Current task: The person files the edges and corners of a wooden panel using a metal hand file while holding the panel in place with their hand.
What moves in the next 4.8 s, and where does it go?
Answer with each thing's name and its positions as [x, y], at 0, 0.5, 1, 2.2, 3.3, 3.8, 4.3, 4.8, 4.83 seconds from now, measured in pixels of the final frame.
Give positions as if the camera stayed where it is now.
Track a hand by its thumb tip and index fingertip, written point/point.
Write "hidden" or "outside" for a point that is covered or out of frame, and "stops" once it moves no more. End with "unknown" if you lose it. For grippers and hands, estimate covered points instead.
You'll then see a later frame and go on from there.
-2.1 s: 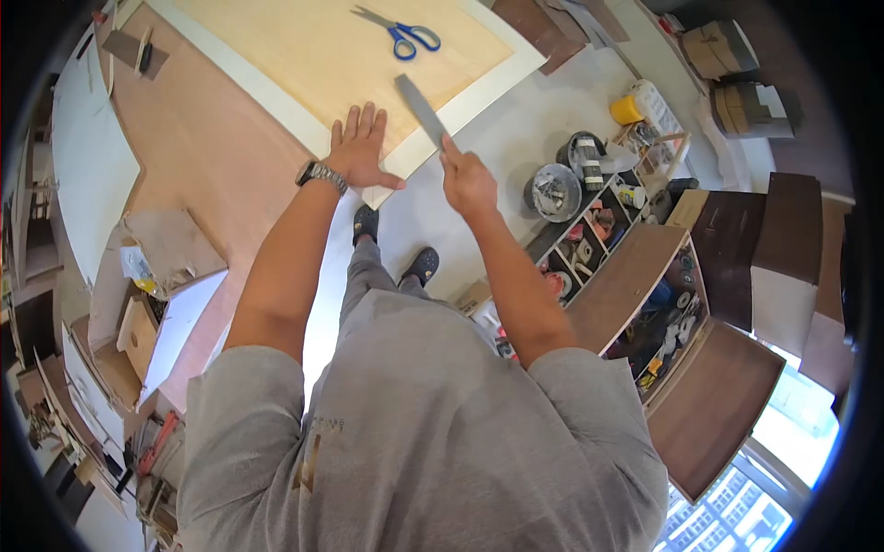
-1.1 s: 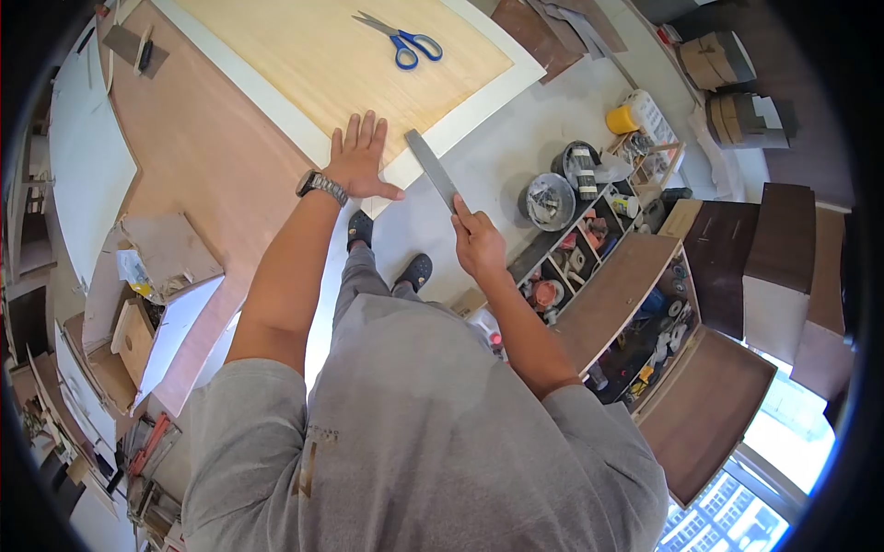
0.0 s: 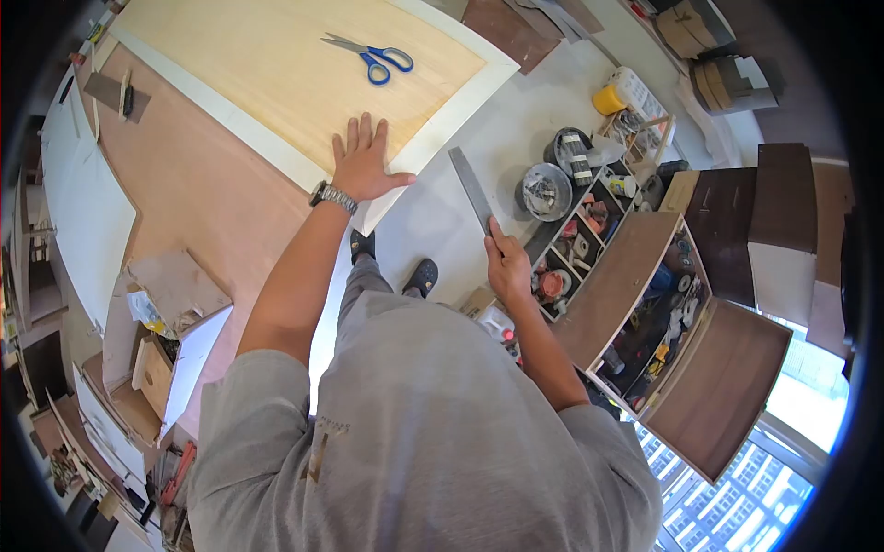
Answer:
flat metal hand file: [472, 192] [429, 202] [407, 197] [450, 174] [435, 115] [433, 141] [431, 170] [419, 134] [421, 127]
left hand: [412, 181]/[379, 120] [365, 151]/[339, 121] [346, 205]/[325, 174] [403, 169]/[376, 118] unknown
right hand: [488, 240]/[491, 218] [452, 248]/[451, 226] [435, 237]/[431, 216] [465, 217]/[465, 196] [454, 156]/[454, 136] [454, 186]/[454, 167] [451, 208]/[448, 187] [443, 182]/[441, 161] [443, 179]/[441, 157]

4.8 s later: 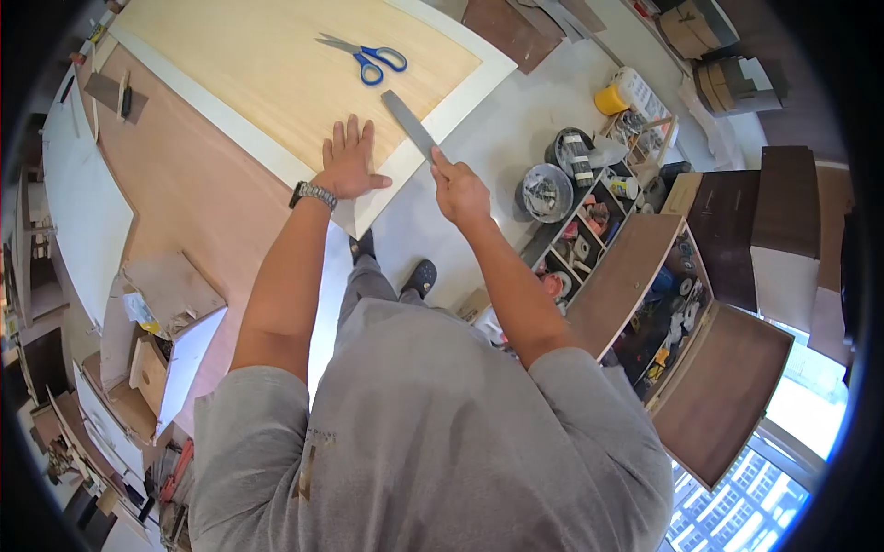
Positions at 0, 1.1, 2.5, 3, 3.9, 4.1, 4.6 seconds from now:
flat metal hand file: [413, 128] [451, 151] [436, 103] [457, 102] [457, 103] [460, 95] [453, 133]
right hand: [436, 181]/[434, 159] [472, 192]/[469, 171] [460, 144]/[456, 125] [477, 145]/[474, 128] [478, 145]/[474, 128] [484, 140]/[481, 122] [476, 170]/[473, 150]

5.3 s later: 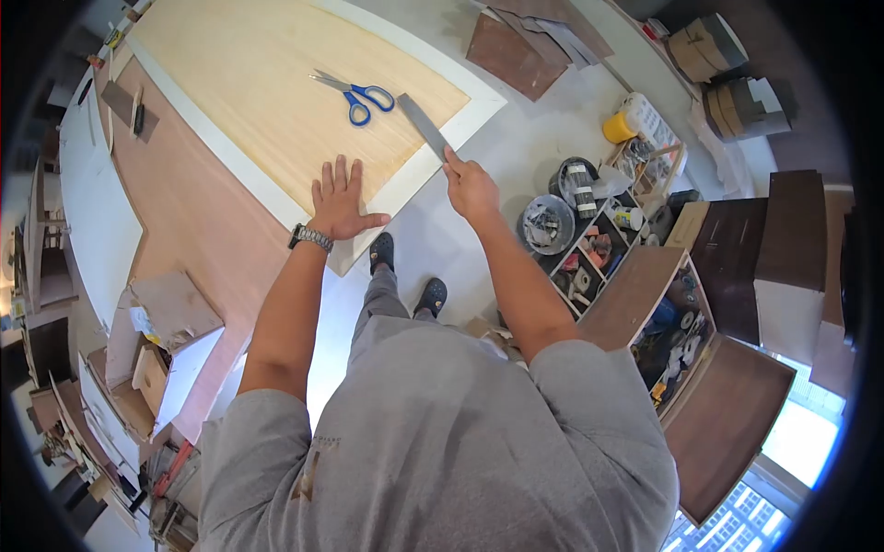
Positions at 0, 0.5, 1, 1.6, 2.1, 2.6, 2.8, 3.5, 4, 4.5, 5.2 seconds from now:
flat metal hand file: [427, 131] [419, 141] [420, 170] [470, 164] [464, 169] [452, 155] [445, 122] [448, 153] [438, 141] [460, 109] [469, 151]
right hand: [447, 174]/[445, 155] [440, 182]/[439, 163] [445, 211]/[441, 191] [482, 209]/[486, 190] [481, 210]/[481, 190] [472, 195]/[469, 177] [467, 166]/[465, 148] [470, 193]/[468, 175] [460, 181]/[457, 163] [477, 154]/[476, 135] [493, 189]/[488, 170]

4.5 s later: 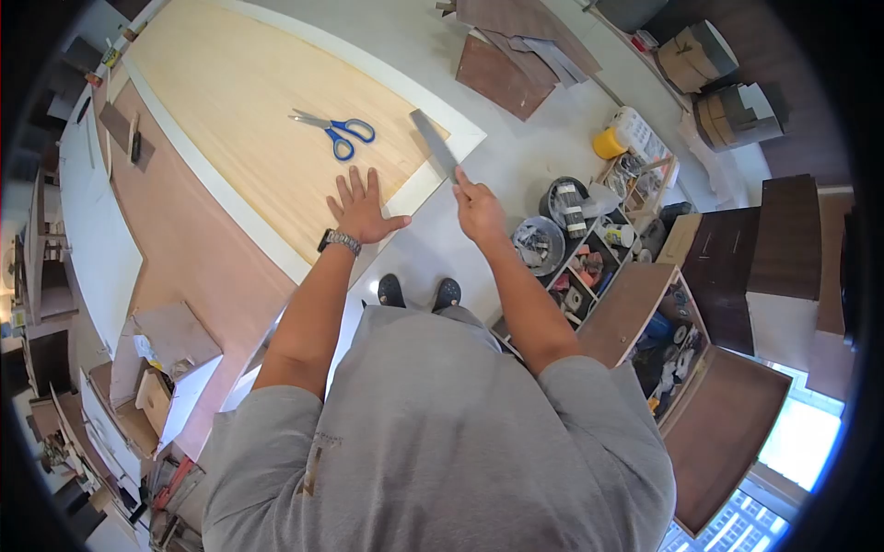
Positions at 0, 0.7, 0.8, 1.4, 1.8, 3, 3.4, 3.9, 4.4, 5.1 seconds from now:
flat metal hand file: [438, 148] [448, 188] [432, 158] [449, 153] [441, 143] [458, 142] [454, 165] [440, 148] [432, 145] [442, 184]
left hand: [410, 222]/[367, 169] [427, 210]/[370, 157] [427, 215]/[372, 162] unknown
right hand: [455, 192]/[455, 173] [472, 225]/[467, 206] [460, 200]/[456, 181] [472, 192]/[469, 172] [468, 184]/[463, 165] [481, 183]/[478, 166] [474, 202]/[471, 184] [463, 184]/[460, 165] [455, 186]/[451, 166] [466, 221]/[462, 202]

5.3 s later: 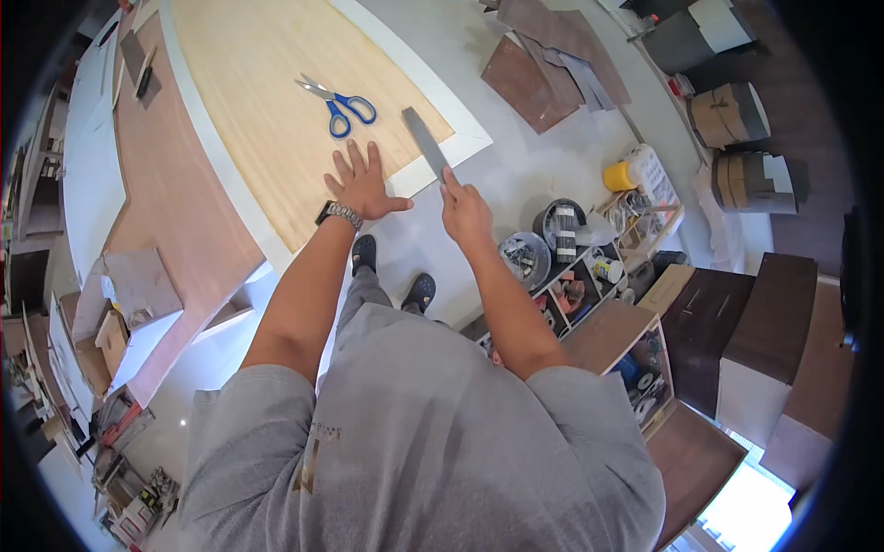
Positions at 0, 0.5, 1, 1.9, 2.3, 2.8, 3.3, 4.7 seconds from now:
flat metal hand file: [428, 146] [435, 147] [467, 159] [504, 307] [499, 342] [505, 343] [506, 336] [522, 132]
right hand: [444, 193]/[445, 172] [448, 196]/[450, 176] [475, 210]/[480, 188] [503, 334]/[514, 325] [498, 364]/[500, 362] [504, 364]/[505, 364] [503, 359]/[507, 354] [522, 176]/[521, 171]

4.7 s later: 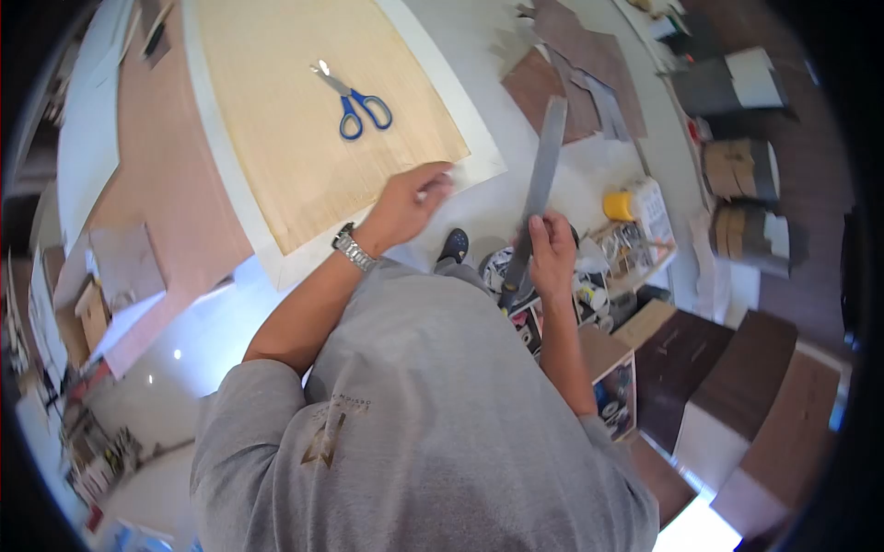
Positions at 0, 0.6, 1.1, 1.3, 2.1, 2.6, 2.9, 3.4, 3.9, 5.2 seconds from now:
flat metal hand file: [543, 172] [349, 190] [353, 285] [390, 255] [462, 189] [452, 183] [454, 188] [451, 192] [456, 163] [466, 149]
left hand: [448, 197]/[446, 166] [383, 255]/[361, 234] [392, 326]/[381, 322] [425, 296]/[407, 292] [488, 235]/[469, 219] [482, 227]/[462, 211] [484, 235]/[463, 218] [485, 234]/[462, 219] [486, 213]/[466, 194] [494, 199]/[474, 182]
right hand: [533, 220]/[533, 212] [403, 197]/[400, 155] [429, 211]/[418, 152] [440, 168]/[430, 126] [419, 84]/[401, 63] [418, 78]/[403, 63] stops

